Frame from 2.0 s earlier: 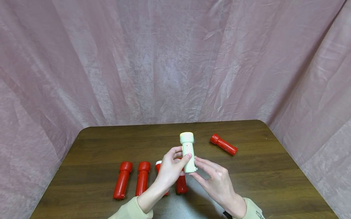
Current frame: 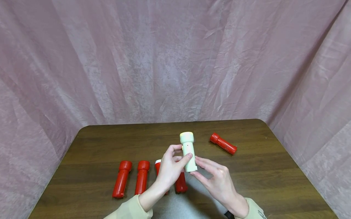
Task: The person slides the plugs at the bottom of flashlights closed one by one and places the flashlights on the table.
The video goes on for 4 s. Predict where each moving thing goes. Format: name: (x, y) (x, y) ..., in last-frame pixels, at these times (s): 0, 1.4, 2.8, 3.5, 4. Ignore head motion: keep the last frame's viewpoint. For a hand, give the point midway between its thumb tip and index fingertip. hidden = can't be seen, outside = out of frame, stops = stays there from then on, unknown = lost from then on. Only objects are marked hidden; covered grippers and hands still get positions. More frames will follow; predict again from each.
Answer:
pale green flashlight: (189, 152) (199, 163) (199, 171) stops
left hand: (187, 150) (198, 163) (199, 174) (198, 177) (197, 176)
right hand: (189, 165) (201, 174) (200, 182) stops

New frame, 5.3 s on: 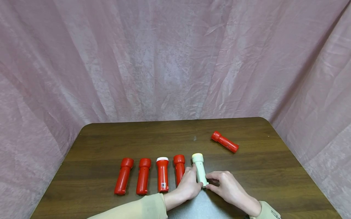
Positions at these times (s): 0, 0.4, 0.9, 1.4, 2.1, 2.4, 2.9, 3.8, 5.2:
left hand: (196, 172) (198, 172) (198, 168) (200, 162) (205, 154) (205, 154) (205, 154) (207, 156) (222, 157)
right hand: (202, 182) (203, 182) (207, 175) (213, 164) (218, 149) (220, 144) (220, 140) (223, 143) (226, 143)

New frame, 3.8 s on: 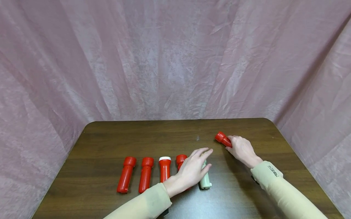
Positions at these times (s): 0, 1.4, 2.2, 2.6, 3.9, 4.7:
red flashlight: (227, 142) (233, 146) (236, 146) (238, 148) (228, 153) (225, 154)
left hand: (210, 156) (225, 158) (231, 160) (233, 161) (224, 166) (221, 169)
right hand: (226, 144) (230, 144) (233, 146) (236, 147) (225, 151) (222, 153)

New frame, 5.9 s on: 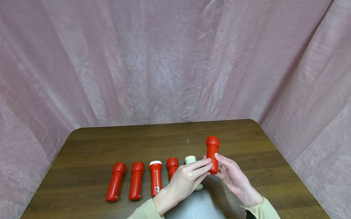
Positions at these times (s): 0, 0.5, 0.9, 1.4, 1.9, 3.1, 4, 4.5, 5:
red flashlight: (213, 155) (213, 156) (213, 155) (212, 156) (212, 156) (211, 157) (212, 157) (211, 159) (209, 162)
left hand: (209, 170) (209, 170) (210, 170) (209, 170) (210, 170) (210, 171) (208, 167) (205, 151) (205, 145)

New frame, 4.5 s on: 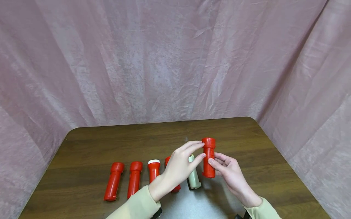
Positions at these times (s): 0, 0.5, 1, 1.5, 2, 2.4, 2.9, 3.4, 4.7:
red flashlight: (209, 158) (207, 161) (209, 163) (210, 164) (212, 165) (210, 165) (209, 168) stops
left hand: (203, 150) (203, 143) (206, 147) (206, 149) (205, 152) (204, 154) (202, 157) stops
right hand: (207, 157) (205, 158) (206, 161) (208, 163) (208, 166) (207, 167) (206, 170) (205, 171) (205, 173)

